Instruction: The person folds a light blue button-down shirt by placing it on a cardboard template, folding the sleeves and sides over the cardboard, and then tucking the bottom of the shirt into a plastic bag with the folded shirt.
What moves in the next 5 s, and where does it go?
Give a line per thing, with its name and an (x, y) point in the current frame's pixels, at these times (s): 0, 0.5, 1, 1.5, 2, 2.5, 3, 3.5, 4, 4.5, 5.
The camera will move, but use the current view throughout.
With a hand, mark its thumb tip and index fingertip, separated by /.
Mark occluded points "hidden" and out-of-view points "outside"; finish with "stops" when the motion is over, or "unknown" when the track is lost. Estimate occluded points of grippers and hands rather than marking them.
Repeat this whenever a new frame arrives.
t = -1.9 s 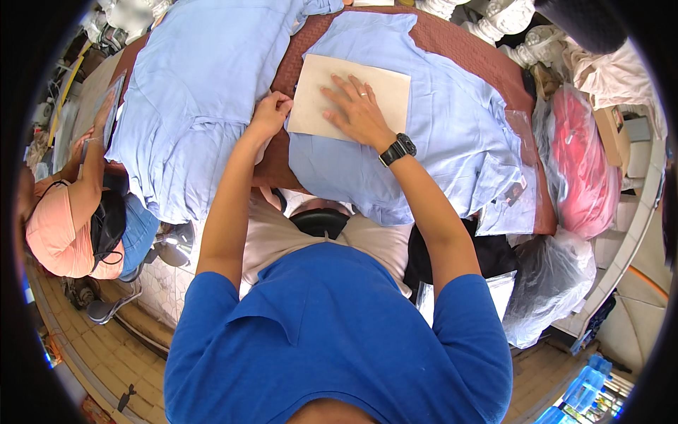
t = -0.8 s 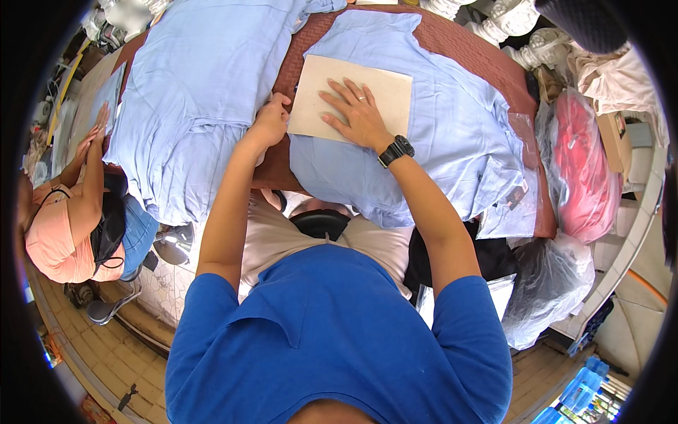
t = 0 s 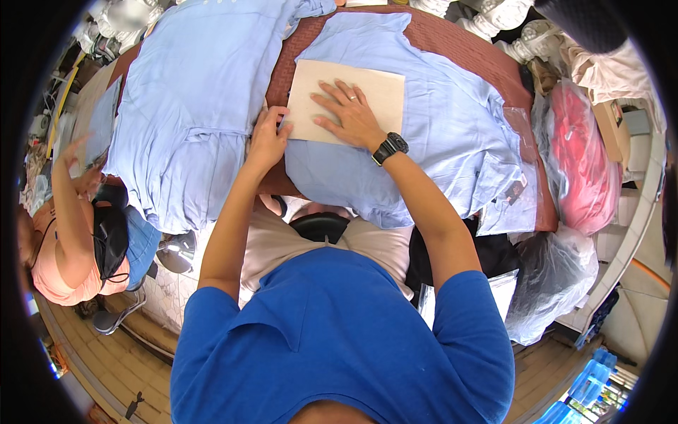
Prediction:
light blue button-down shirt: (422, 132) (421, 133) (424, 133) (419, 127) (419, 127) (419, 127) (419, 127) (412, 127) (406, 145) (414, 142) (417, 135)
left hand: (287, 124)/(286, 111) (282, 123)/(283, 111) (283, 123)/(282, 111) (317, 112)/(329, 91) (331, 107)/(332, 90) (343, 104)/(340, 87) (349, 102)/(355, 82) (351, 105)/(358, 83) (349, 109)/(352, 88) (340, 104)/(340, 80) (307, 96)/(326, 74)
right hand: (319, 120)/(316, 96) (320, 116)/(316, 95) (328, 117)/(323, 96) (328, 119)/(325, 91) (340, 111)/(338, 79) (354, 105)/(354, 84) (383, 47)/(396, 34) (381, 27)/(396, 21) (392, 124)/(386, 112) (388, 80)/(398, 65) (341, 133)/(337, 121)

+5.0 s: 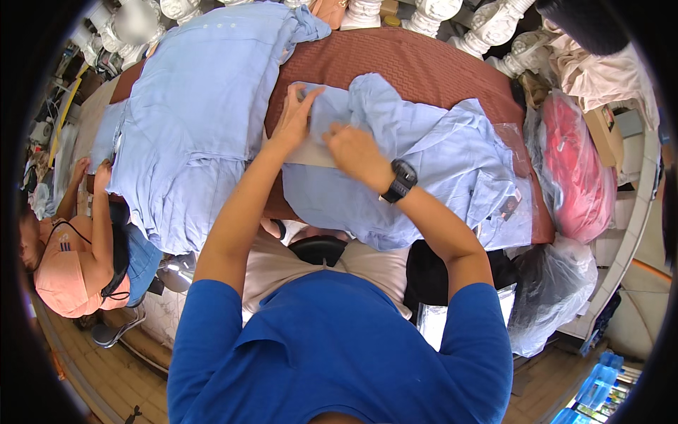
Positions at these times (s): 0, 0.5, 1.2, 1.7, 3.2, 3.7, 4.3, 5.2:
light blue button-down shirt: (408, 159) (402, 166) (405, 169) (405, 171) (410, 169) (412, 170) (412, 168) (412, 175)
left hand: (302, 122)/(320, 100) (297, 110)/(306, 101) (314, 121)/(305, 103) (309, 117)/(301, 114) (307, 120)/(305, 107) stops
right hand: (336, 158)/(332, 147) (450, 104)/(446, 100) (505, 172)/(506, 168) (494, 145)/(501, 148) (504, 154)/(508, 151) (515, 155)/(518, 156) (502, 135)/(498, 137) (395, 125)/(406, 109)

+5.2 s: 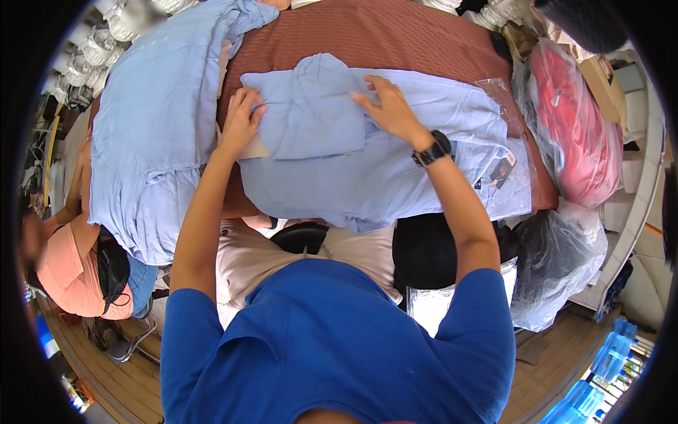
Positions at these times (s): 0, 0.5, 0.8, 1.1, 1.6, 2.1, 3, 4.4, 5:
light blue button-down shirt: (373, 151) (365, 144) (368, 143) (362, 140) (368, 147) (369, 144) (369, 150) (367, 114) (361, 114)
left hand: (264, 108)/(262, 95) (267, 110)/(266, 102) (273, 112)/(274, 105) (271, 99)/(277, 102) (284, 101)/(277, 103) (280, 97)/(275, 100) (278, 105)/(283, 104) (271, 102)/(268, 104) (268, 101)/(259, 103)
right hand: (356, 96)/(369, 78) (346, 69)/(357, 62) (339, 82)/(345, 76) (384, 52)/(379, 52) (416, 109)/(437, 104) (441, 69)/(455, 70) (336, 232)/(342, 224) (400, 126)/(413, 107) (475, 111)/(481, 107)

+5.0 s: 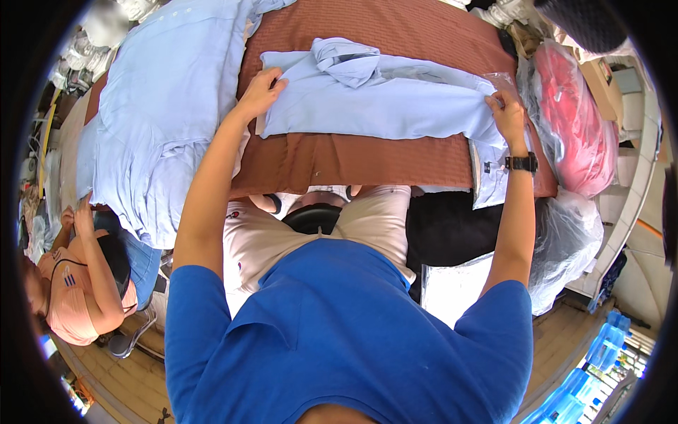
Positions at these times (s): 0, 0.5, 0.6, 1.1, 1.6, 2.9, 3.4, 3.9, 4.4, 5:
left hand: (288, 80)/(278, 82) (288, 82)/(283, 75) (275, 99)/(268, 94) (257, 127)/(253, 129) (292, 87)/(283, 78) (290, 90)/(279, 87) (289, 91)/(284, 84) (282, 93)/(279, 85) stops
right hand: (486, 102)/(492, 98) (314, 95)/(313, 80) (313, 98)/(312, 81) (312, 97)/(311, 81) (314, 92)/(313, 79) outside (469, 115)/(461, 108) (438, 95)/(445, 84) (518, 131)/(518, 127) (523, 117)/(521, 118)

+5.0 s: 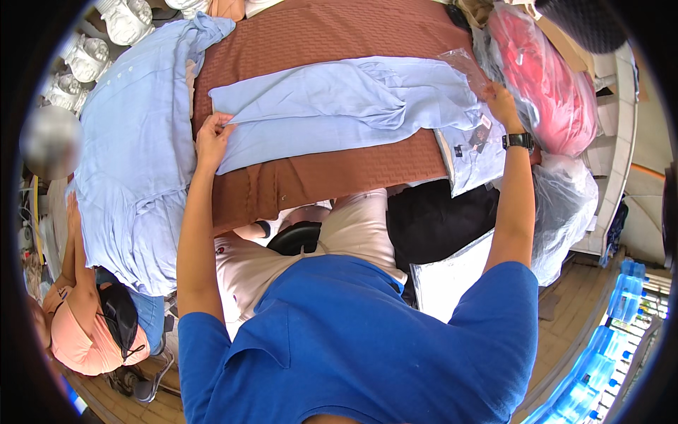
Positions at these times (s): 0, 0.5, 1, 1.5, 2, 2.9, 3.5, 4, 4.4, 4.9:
right hand: (487, 89)/(486, 90) (484, 105)/(481, 98) (471, 96)/(473, 92) (472, 115)/(471, 109) (491, 114)/(488, 113) (482, 124)/(484, 118) (459, 130)/(458, 120) (468, 85)/(473, 82) (460, 82)/(463, 81) (461, 77)/(455, 78)

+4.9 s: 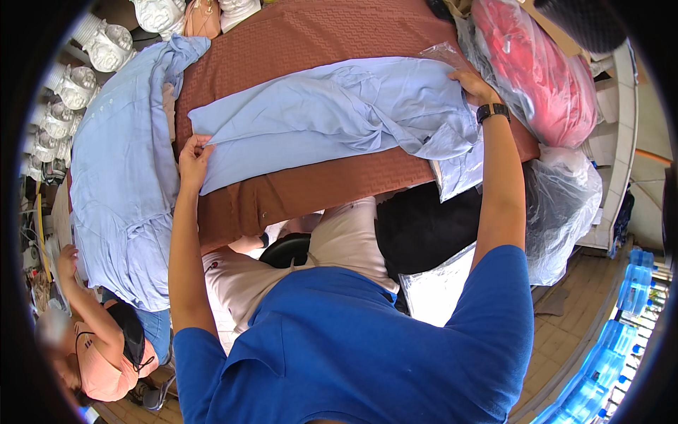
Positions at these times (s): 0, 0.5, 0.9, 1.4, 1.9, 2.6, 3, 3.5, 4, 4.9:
right hand: (446, 73)/(441, 74) (460, 65)/(459, 62) (442, 65)/(450, 68) (451, 92)/(460, 85) (442, 141)/(441, 132) (368, 105)/(371, 90) (374, 93)/(378, 82) (368, 81)/(370, 78) (329, 112)/(328, 86) (442, 68)/(453, 68)

